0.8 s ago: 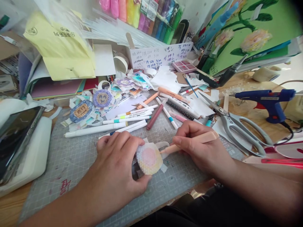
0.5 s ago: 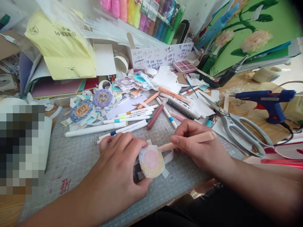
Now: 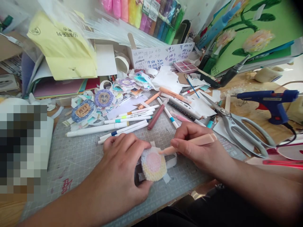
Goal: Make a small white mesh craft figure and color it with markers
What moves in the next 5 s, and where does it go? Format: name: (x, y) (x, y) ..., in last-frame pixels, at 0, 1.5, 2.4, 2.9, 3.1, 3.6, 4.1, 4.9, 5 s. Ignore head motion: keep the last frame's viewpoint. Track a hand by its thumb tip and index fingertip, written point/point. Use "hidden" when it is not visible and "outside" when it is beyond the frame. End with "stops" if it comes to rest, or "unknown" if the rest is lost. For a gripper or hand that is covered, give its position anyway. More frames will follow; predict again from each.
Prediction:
white mesh craft figure with pink and peach coloring: (153, 163) (154, 164) (155, 161) (153, 153) (153, 153) (152, 155) stops
peach marker: (188, 144) (192, 146) (201, 140) (207, 144) (199, 143) (191, 149) (191, 146) (195, 152) (195, 152)
left hand: (144, 173)/(152, 150) (143, 173)/(151, 151) (139, 165)/(156, 142) (151, 172)/(145, 146) (147, 166)/(144, 150) (147, 168)/(146, 147) (144, 165)/(146, 147) stops
right hand: (171, 142)/(183, 148) (173, 140)/(185, 147) (185, 134)/(193, 141) (190, 134)/(199, 146) (181, 139)/(192, 143) (174, 146)/(185, 150) (174, 143)/(186, 149) (177, 146)/(189, 151) (178, 145)/(189, 151)

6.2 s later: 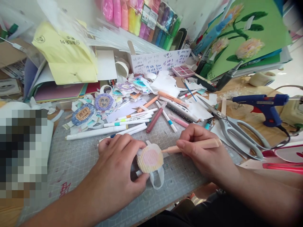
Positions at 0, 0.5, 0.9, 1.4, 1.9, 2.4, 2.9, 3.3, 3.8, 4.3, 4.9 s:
white mesh craft figure with pink and peach coloring: (150, 158) (151, 162) (152, 164) (152, 164) (151, 163) (151, 164) (152, 164) (152, 163) (153, 163) (156, 164) (157, 165)
peach marker: (192, 146) (189, 145) (191, 151) (189, 148) (189, 146) (192, 149) (193, 148) (192, 150) (192, 145) (186, 143) (187, 139)
right hand: (175, 142)/(185, 148) (174, 141)/(184, 147) (173, 145)/(185, 149) (172, 145)/(184, 152) (174, 143)/(184, 149) (175, 142)/(185, 149) (175, 142)/(186, 148) (175, 146)/(187, 153) (174, 139)/(185, 147) (168, 138)/(180, 142) (170, 135)/(180, 141)

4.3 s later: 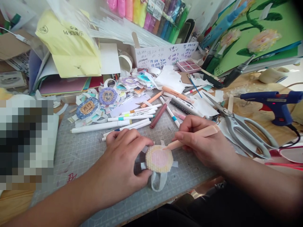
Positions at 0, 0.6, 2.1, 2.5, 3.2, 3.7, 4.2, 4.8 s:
white mesh craft figure with pink and peach coloring: (160, 159) (160, 160) (169, 170) stops
peach marker: (191, 139) (193, 135) (201, 142) (211, 146) (211, 151) (215, 152) (211, 150) (213, 152)
left hand: (147, 166)/(153, 149) (146, 166)/(153, 149) (148, 169)/(157, 155) (149, 173)/(170, 154) (151, 172)/(165, 158) stops
right hand: (173, 133)/(185, 138) (175, 131)/(185, 136) (182, 139)/(196, 144) (191, 140)/(203, 145) (191, 145)/(206, 152) (192, 147)/(208, 153) (190, 145)/(204, 151) (192, 145)/(206, 152)

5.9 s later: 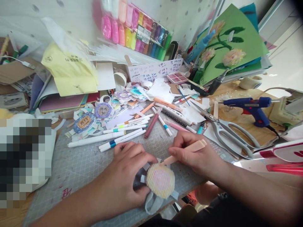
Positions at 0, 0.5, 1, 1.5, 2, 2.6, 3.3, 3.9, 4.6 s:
white mesh craft figure with pink and peach coloring: (160, 180) (161, 180) (164, 180) (164, 180) (158, 182) (158, 181) (157, 182) (146, 178) (146, 178)
peach marker: (184, 153) (181, 153) (184, 149) (192, 147) (186, 153) (186, 152) (184, 149) (199, 140) (172, 154)
left hand: (144, 181)/(157, 168) (146, 182)/(156, 167) (146, 184)/(155, 167) (149, 202)/(140, 202) (131, 179)/(134, 183) (131, 179)/(133, 185) (130, 179)/(134, 183) (129, 155)/(132, 145) (138, 163)/(145, 156)
right hand: (170, 149)/(181, 154) (166, 148)/(178, 154) (169, 144)/(180, 151) (176, 141)/(185, 148) (169, 148)/(181, 153) (170, 147)/(181, 153) (169, 144)/(180, 151) (189, 138)/(189, 137) (169, 165)/(171, 157)

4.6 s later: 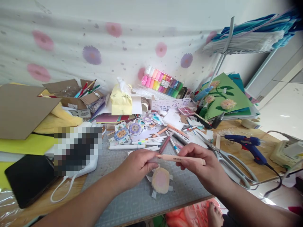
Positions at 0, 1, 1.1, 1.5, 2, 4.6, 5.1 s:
peach marker: (181, 160) (170, 164) (167, 164) (168, 143) (181, 155) (182, 160) (182, 160)
left hand: (158, 164)/(162, 162) (163, 167)/(164, 161) (163, 168)/(164, 160) (149, 148)/(148, 140) (154, 166)/(152, 170) (150, 152)/(150, 153) (150, 151)/(150, 152)
right hand: (180, 160)/(181, 160) (170, 162)/(170, 164) (169, 164)/(169, 165) (178, 150)/(173, 148) (189, 162)/(184, 158) unknown

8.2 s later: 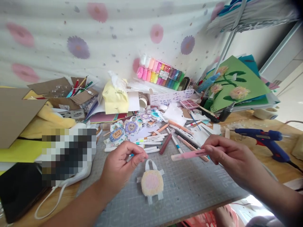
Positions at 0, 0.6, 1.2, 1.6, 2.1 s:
pink marker: (190, 154) (190, 186) (181, 196) stops
left hand: (143, 153)/(142, 155) (160, 181)/(159, 184) (164, 190)/(159, 194) (165, 195)/(161, 198) (167, 196)/(160, 197)
right hand: (203, 146)/(205, 154) (171, 188)/(166, 194) (166, 192)/(165, 197) (167, 197)/(171, 205) (167, 199)/(172, 207)

